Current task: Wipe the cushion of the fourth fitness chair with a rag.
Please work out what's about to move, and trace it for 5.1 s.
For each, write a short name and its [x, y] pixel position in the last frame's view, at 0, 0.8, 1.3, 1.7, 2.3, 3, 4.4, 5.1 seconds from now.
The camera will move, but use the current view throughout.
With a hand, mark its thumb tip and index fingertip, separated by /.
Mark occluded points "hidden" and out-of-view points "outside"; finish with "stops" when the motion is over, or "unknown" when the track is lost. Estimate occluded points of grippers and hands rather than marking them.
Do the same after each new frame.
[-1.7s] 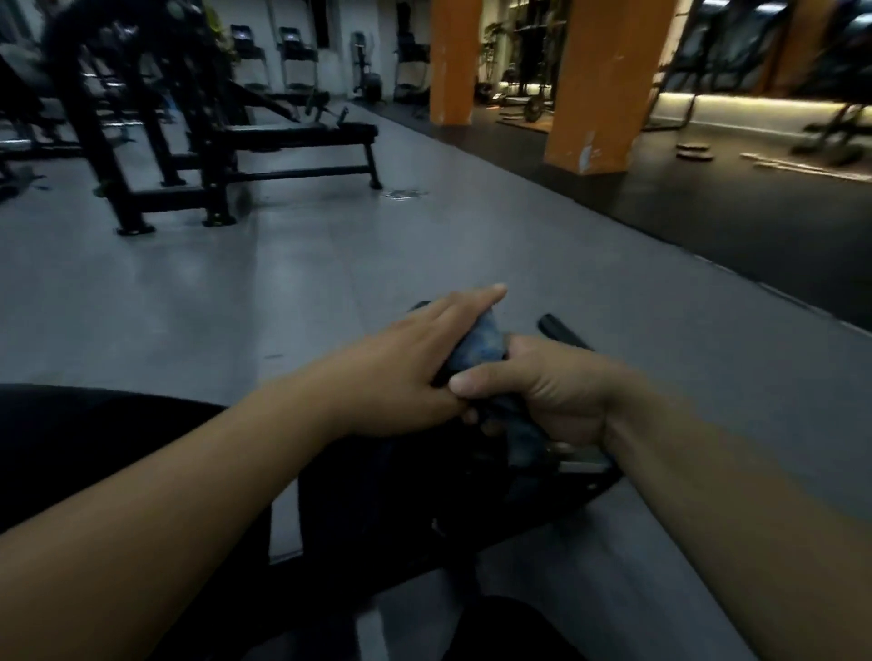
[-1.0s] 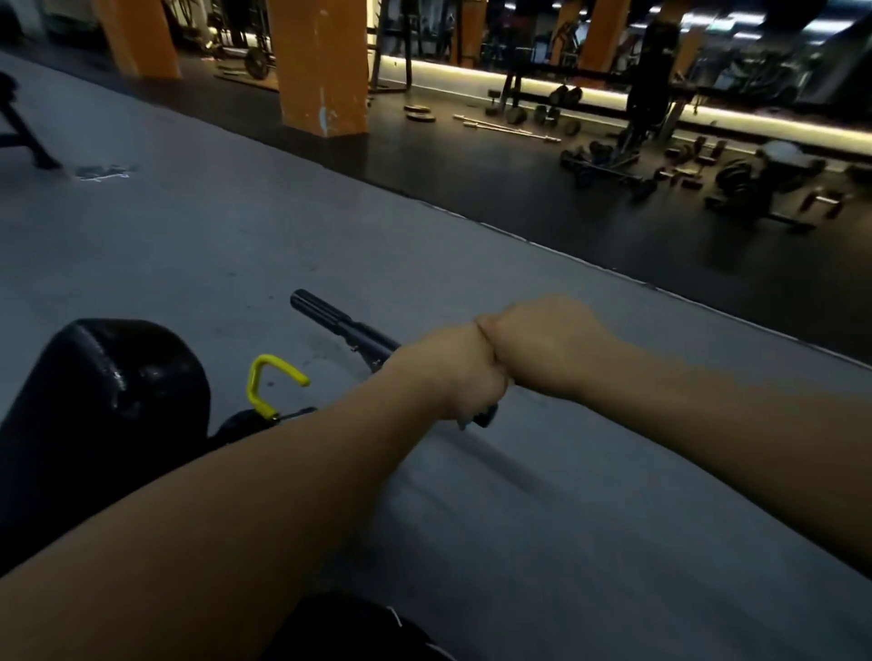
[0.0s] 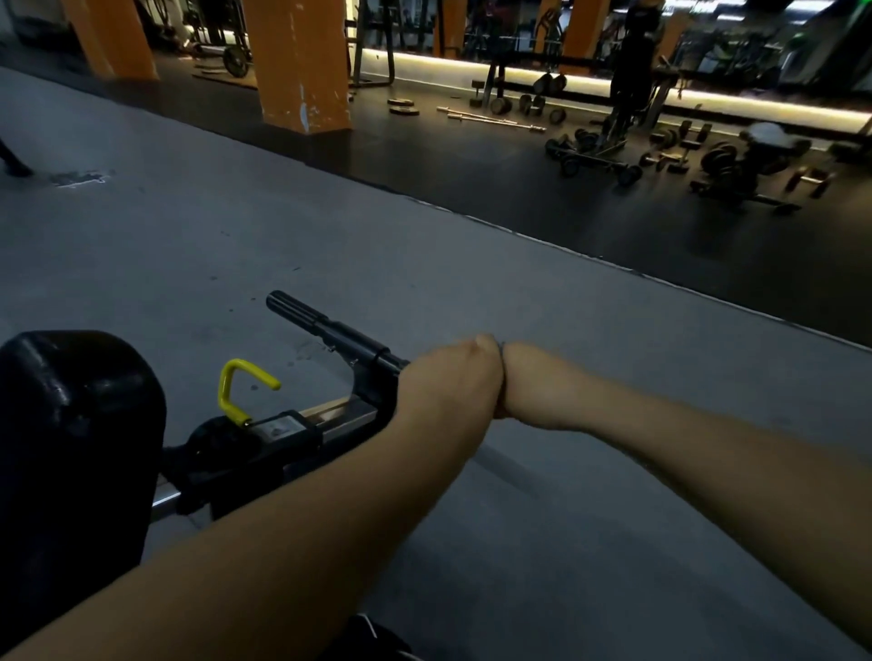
blue rag: [477, 357] [460, 379] [481, 350] [425, 375] [260, 366] [160, 286] [26, 356] outside
left hand: [465, 373]/[470, 350] [480, 384]/[468, 363] [466, 359]/[465, 350] [397, 341]/[389, 348] [229, 356]/[222, 280] outside outside outside
right hand: [492, 405]/[496, 403] [479, 403]/[454, 358] [429, 297]/[436, 302] [410, 302]/[404, 320] [302, 365]/[291, 334] [149, 265]/[146, 287] outside outside

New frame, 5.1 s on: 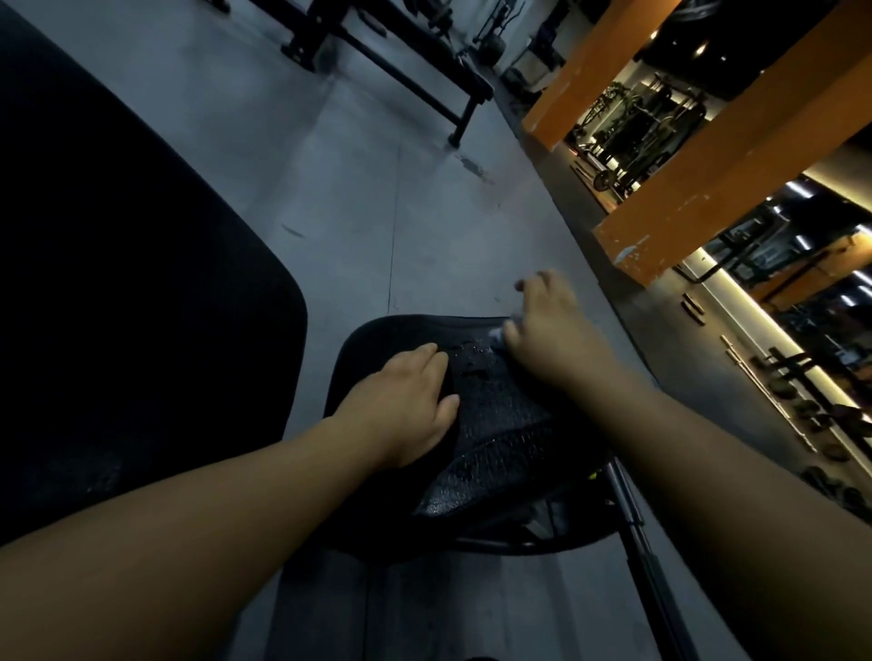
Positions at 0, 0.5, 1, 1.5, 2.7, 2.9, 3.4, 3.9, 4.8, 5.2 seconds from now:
blue rag: [499, 335] [573, 347] [501, 349] [462, 370] [430, 341] [418, 424] [518, 399] [436, 458] [257, 412] [256, 343]
left hand: [458, 393]/[442, 346] [443, 407]/[418, 351] [394, 400]/[381, 367] [385, 395]/[377, 378] [309, 406]/[310, 365] [303, 401]/[309, 361] [291, 421]/[310, 379] [300, 443]/[330, 387] [169, 391]/[172, 352] [183, 374]/[176, 332]
right hand: [504, 321]/[522, 289] [483, 322]/[492, 337] [408, 351]/[430, 303] [390, 394]/[393, 395] [343, 357]/[358, 348] [324, 470]/[318, 429] [423, 416]/[433, 386] [351, 479]/[338, 468] [203, 432]/[234, 366] [243, 352]/[259, 311]

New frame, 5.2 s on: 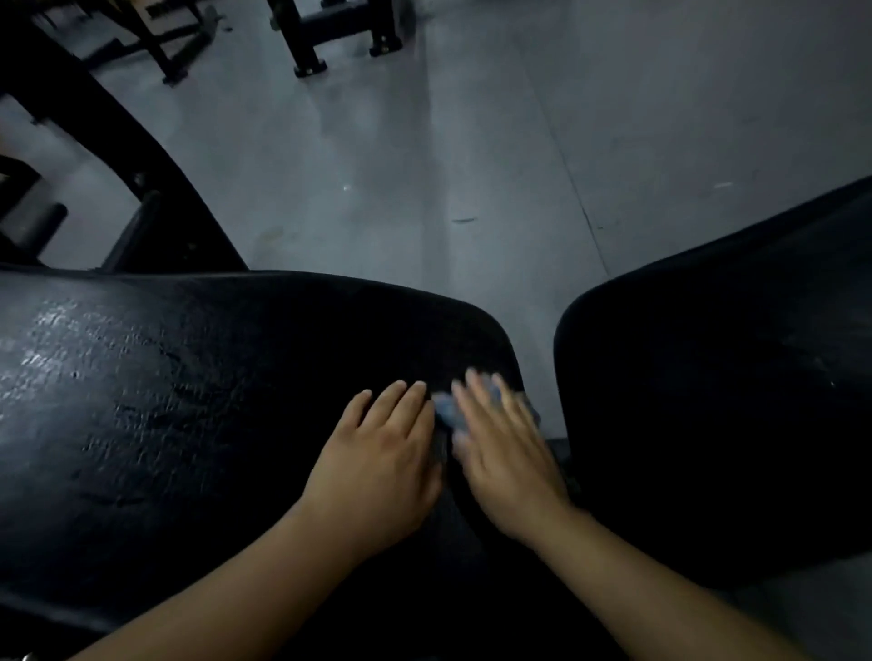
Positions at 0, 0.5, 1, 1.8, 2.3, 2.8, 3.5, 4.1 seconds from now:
blue rag: [470, 406] [438, 294] [443, 383] [408, 522] [402, 546] [403, 463] [389, 421] [367, 447]
left hand: [431, 467]/[414, 421] [412, 441]/[390, 391] [379, 448]/[355, 393] [338, 493]/[323, 443] [329, 501]/[316, 449] [293, 496]/[296, 446] [257, 456]/[268, 409] [256, 430]/[268, 389]
right hand: [462, 427]/[460, 371] [438, 306]/[444, 278] [385, 402]/[380, 354] [403, 572]/[380, 543] [394, 551]/[386, 495] [342, 458]/[366, 394] [331, 414]/[331, 361] [338, 474]/[319, 412]

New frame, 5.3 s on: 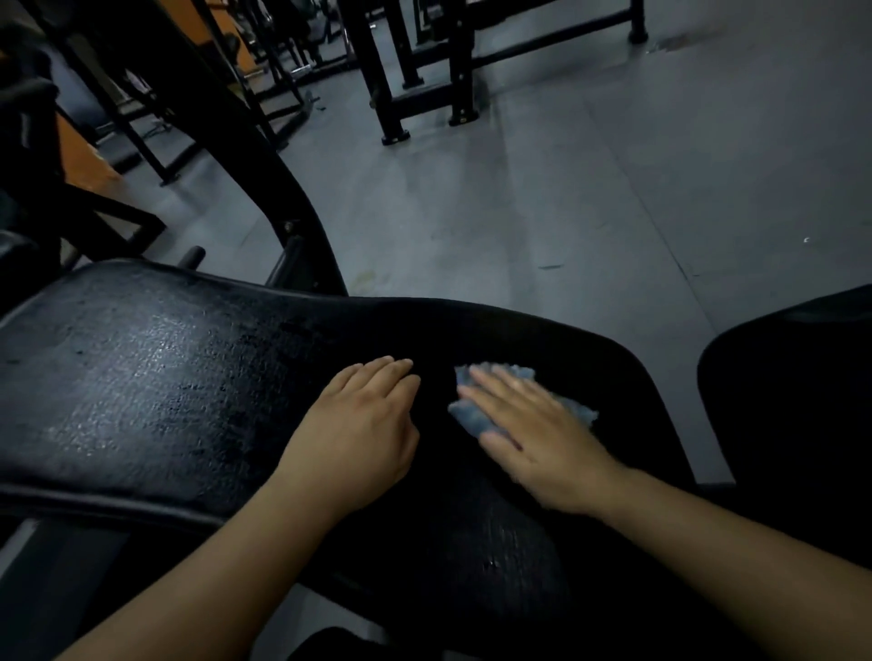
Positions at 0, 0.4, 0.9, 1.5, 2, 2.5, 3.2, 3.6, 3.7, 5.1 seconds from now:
blue rag: [507, 402] [515, 498] [509, 475] [455, 507] [449, 474] [433, 439] [404, 372] [384, 357] [383, 335] [226, 493]
left hand: [402, 422]/[405, 389] [398, 427]/[408, 385] [366, 487]/[371, 440] [368, 492]/[367, 428] [349, 458]/[361, 395] [321, 488]/[334, 422] [304, 451]/[322, 379] [276, 421]/[288, 371] [270, 411]/[280, 358] [134, 414]/[194, 356]
right hand: [484, 425]/[464, 376] [499, 532]/[472, 458] [461, 481]/[451, 416] [424, 552]/[399, 474] [414, 470]/[417, 401] [396, 427]/[398, 371] [368, 371]/[364, 324] [348, 363]/[345, 317] [334, 330]/[337, 290] [197, 548]/[168, 460]

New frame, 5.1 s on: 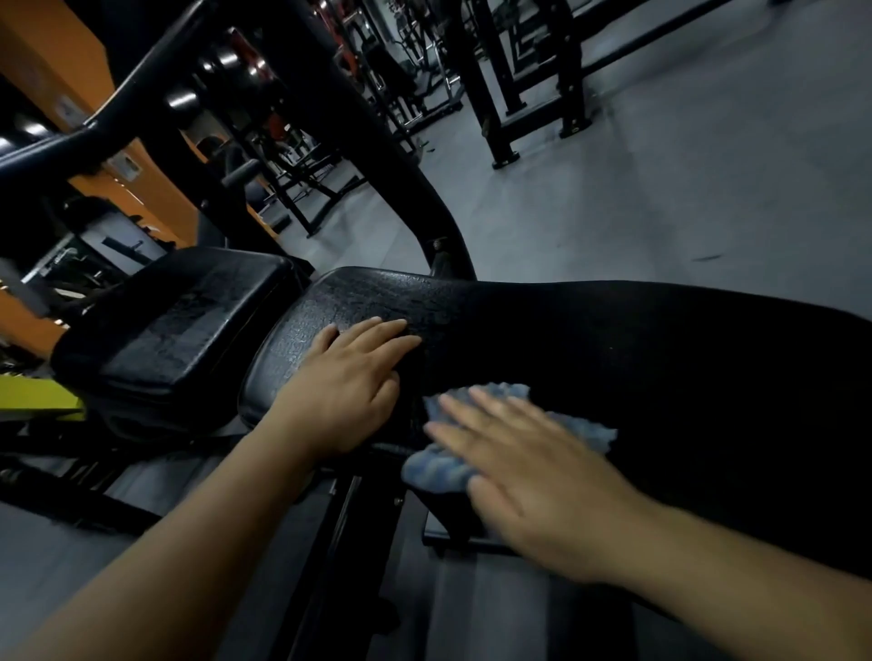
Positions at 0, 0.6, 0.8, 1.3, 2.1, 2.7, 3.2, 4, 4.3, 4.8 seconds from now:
blue rag: [484, 436] [471, 317] [454, 347] [441, 322] [437, 339] [370, 284] [308, 314] [215, 264] [182, 296] [130, 334]
left hand: [395, 374]/[419, 334] [394, 352]/[409, 314] [387, 355]/[393, 320] [353, 338]/[360, 313] [333, 343]/[350, 310] [286, 326]/[314, 299] [232, 327]/[256, 310] [116, 290]/[134, 267] [84, 279]/[111, 261] [21, 310]/[68, 296]
right hand: [477, 476]/[426, 410] [434, 306]/[430, 275] [428, 354]/[409, 309] [415, 321]/[404, 285] [407, 340]/[420, 307] [326, 270]/[362, 260] [253, 334]/[271, 319] [167, 277]/[195, 262] [138, 325]/[169, 301] [123, 343]/[123, 346]

